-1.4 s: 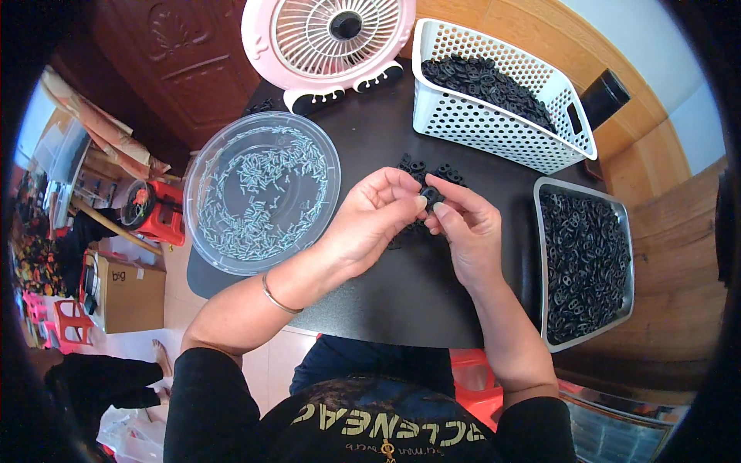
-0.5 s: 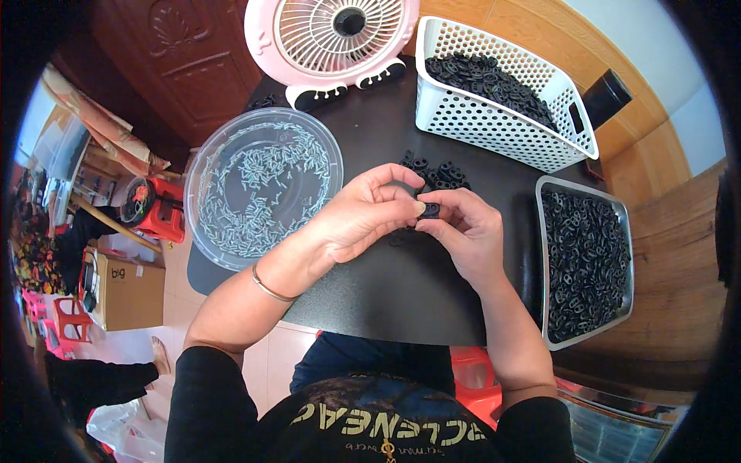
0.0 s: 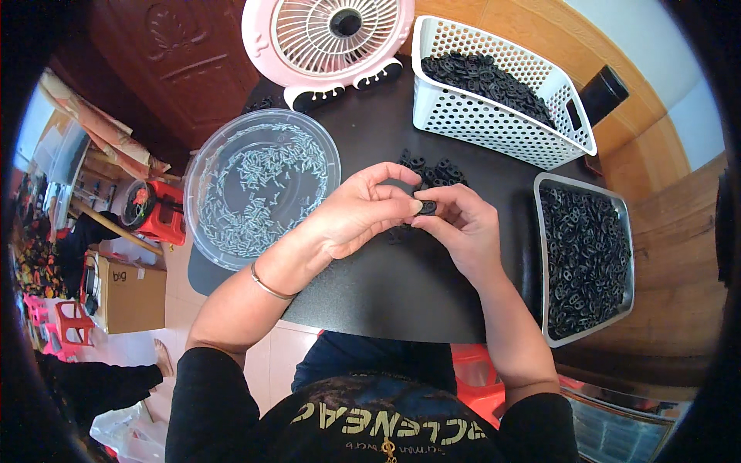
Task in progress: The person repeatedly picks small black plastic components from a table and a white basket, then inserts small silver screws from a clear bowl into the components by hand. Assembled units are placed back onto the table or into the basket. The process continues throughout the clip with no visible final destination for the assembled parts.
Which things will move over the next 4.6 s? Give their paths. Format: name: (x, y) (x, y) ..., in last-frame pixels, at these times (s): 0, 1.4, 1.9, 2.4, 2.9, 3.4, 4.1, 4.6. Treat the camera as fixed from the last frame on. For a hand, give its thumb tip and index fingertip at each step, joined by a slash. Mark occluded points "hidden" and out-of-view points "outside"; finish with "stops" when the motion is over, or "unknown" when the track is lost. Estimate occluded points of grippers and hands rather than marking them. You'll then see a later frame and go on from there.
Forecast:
black plastic buckle insert: hidden hidden hidden (425, 227) (433, 181) (419, 191) (414, 198) (413, 200)
small silver pin: hidden hidden hidden hidden (404, 180) (408, 191) (408, 197) (410, 199)
left hand: (413, 204)/(416, 181) (272, 186)/(274, 184) (280, 189)/(283, 185) (271, 189)/(277, 183) (390, 180)/(400, 175) (397, 190)/(403, 177) (399, 192)/(392, 171) (403, 193)/(393, 171)
right hand: (416, 218)/(421, 194) (470, 219)/(473, 205) (448, 237)/(452, 223) (432, 236)/(432, 223) (443, 187)/(439, 169) (425, 203)/(424, 185) (419, 206)/(420, 192) (417, 206)/(419, 196)

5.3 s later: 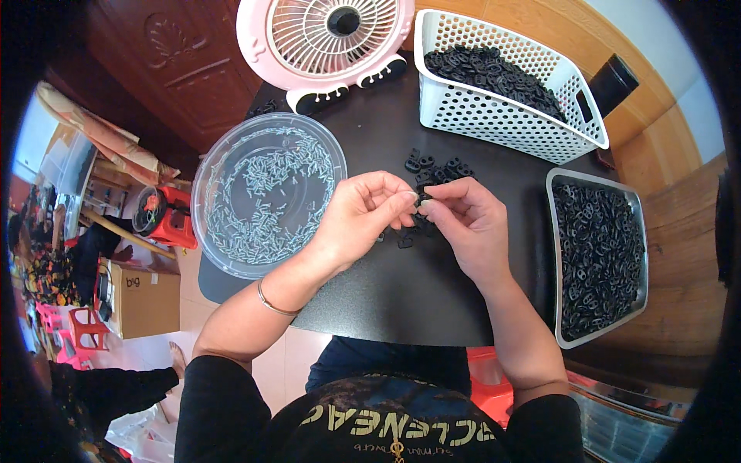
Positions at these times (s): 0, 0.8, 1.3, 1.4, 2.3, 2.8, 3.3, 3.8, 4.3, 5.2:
black plastic buckle insert: (421, 200) (422, 195) (421, 197) (421, 198) (422, 196) (430, 191) (466, 166) (474, 161) (464, 165) (437, 191)
small silver pin: (419, 200) (420, 193) (419, 196) (418, 197) (421, 195) (428, 191) (466, 166) (473, 161) (464, 165) (436, 191)
black plastic buckle frame: hidden hidden hidden hidden hidden hidden hidden hidden (437, 235) (423, 189)
left hand: (413, 196)/(413, 199) (411, 190)/(414, 204) (411, 195)/(411, 204) (412, 197)/(411, 205) (412, 199)/(412, 204) (418, 204)/(418, 196) (422, 245)/(432, 225) (442, 258)/(462, 242) (431, 244)/(440, 233) (417, 195)/(427, 173)
right hand: (428, 206)/(429, 193) (434, 205)/(435, 199) (431, 204)/(428, 192) (430, 204)/(427, 193) (432, 203)/(428, 191) (444, 193)/(436, 178) (470, 173)/(466, 156) (478, 168)/(476, 152) (469, 176)/(465, 158) (443, 200)/(441, 187)

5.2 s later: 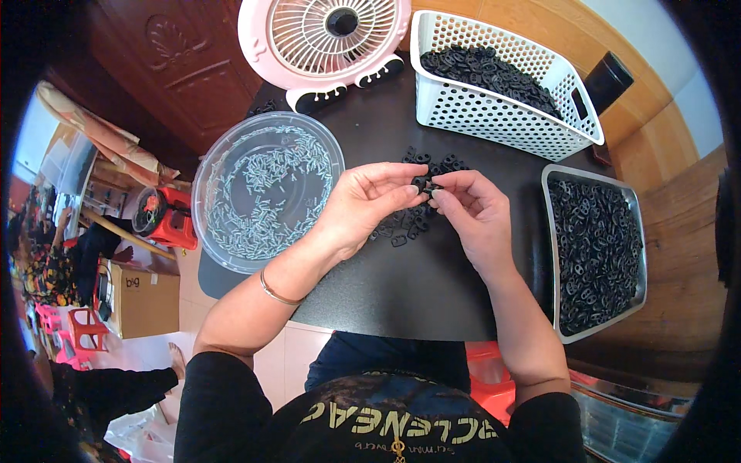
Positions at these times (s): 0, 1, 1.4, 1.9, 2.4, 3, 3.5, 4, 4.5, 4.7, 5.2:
black plastic buckle insert: (433, 186) (430, 190) (431, 189) (429, 190) (427, 192) (427, 190) (426, 203) stops
black plastic buckle frame: (419, 184) (421, 192) (420, 189) (423, 189) (423, 192) (425, 189) (426, 204) stops
right hand: (439, 195)/(437, 182) (435, 199)/(433, 186) (436, 196)/(436, 185) (434, 200)/(437, 187) (431, 201)/(436, 190) (429, 201)/(435, 186) (417, 221)/(424, 188) (417, 218)/(425, 190) (418, 216)/(425, 189) stops

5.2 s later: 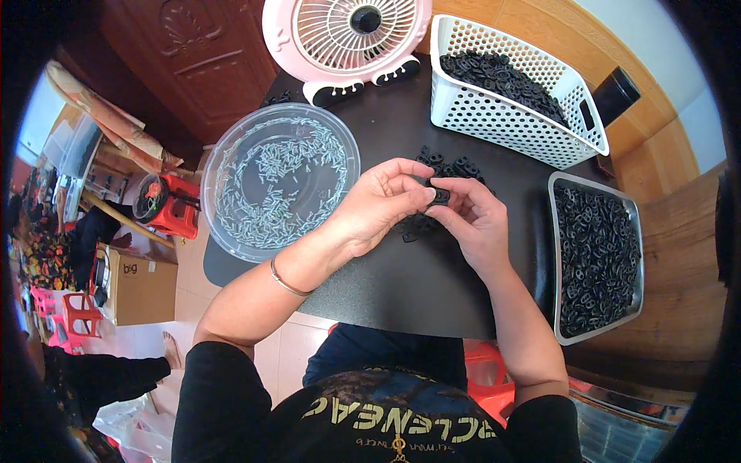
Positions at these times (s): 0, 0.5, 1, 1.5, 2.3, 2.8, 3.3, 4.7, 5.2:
left hand: (426, 192)/(430, 173) (425, 191)/(430, 173) (427, 193)/(429, 173) (430, 192)/(433, 178) (431, 204)/(437, 182) (396, 149)/(396, 114) (286, 55)/(267, 31) (322, 171)/(317, 165) (443, 188)/(440, 181)
right hand: (429, 212)/(435, 183) (428, 211)/(434, 182) (431, 207)/(437, 180) (443, 199)/(441, 174) (447, 196)/(440, 184) (539, 91)/(540, 81) (497, 170)/(495, 160) (501, 200)/(503, 189) (473, 199)/(476, 183)

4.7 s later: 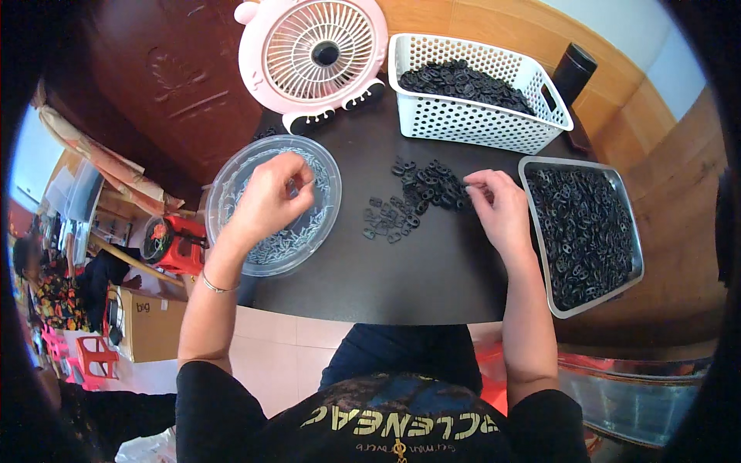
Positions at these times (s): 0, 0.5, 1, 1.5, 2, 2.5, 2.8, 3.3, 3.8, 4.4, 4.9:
black plastic buckle insert: hidden hidden (453, 218) (414, 171) (409, 180) stops
left hand: (307, 190)/(302, 185) (411, 188)/(407, 182) (409, 193)/(414, 186) (397, 184)/(400, 174) (398, 186)/(396, 169) (398, 186)/(395, 167) (399, 187)/(395, 165) (409, 191)/(403, 172) (401, 181)/(398, 173) (401, 184)/(406, 175) (403, 186)/(401, 171)
right hand: (473, 192)/(473, 181) (447, 195)/(447, 181) (461, 220)/(461, 211) (426, 178)/(424, 169) (416, 187)/(414, 174) (414, 189)/(414, 178) (413, 190)/(413, 180) (422, 179)/(416, 173) (415, 188)/(415, 181) (421, 187)/(419, 178) (421, 186)/(421, 184)

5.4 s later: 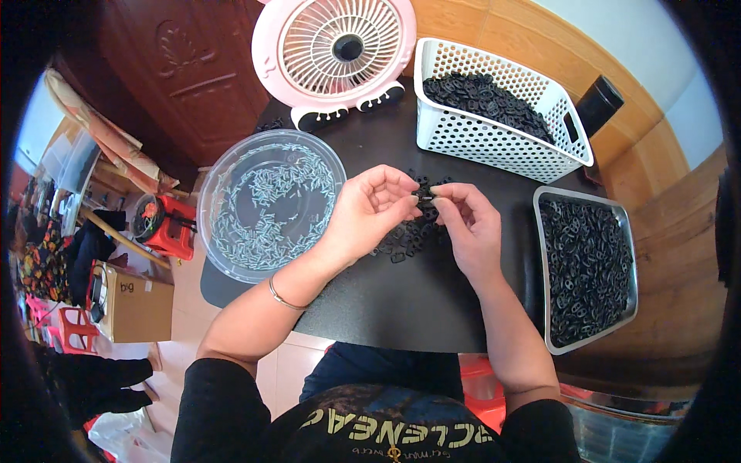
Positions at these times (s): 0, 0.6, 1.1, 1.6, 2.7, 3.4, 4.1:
left hand: (415, 201)/(415, 187) (418, 210)/(423, 201) (418, 212)/(422, 206) (419, 212)/(423, 204) (415, 207)/(420, 199) (419, 213)/(423, 203) (416, 200)/(417, 190)
right hand: (440, 200)/(436, 193) (434, 213)/(440, 206) (434, 216)/(438, 206) (437, 212)/(440, 212) (437, 207)/(435, 214) (437, 209)/(435, 219) (426, 210)/(430, 195)

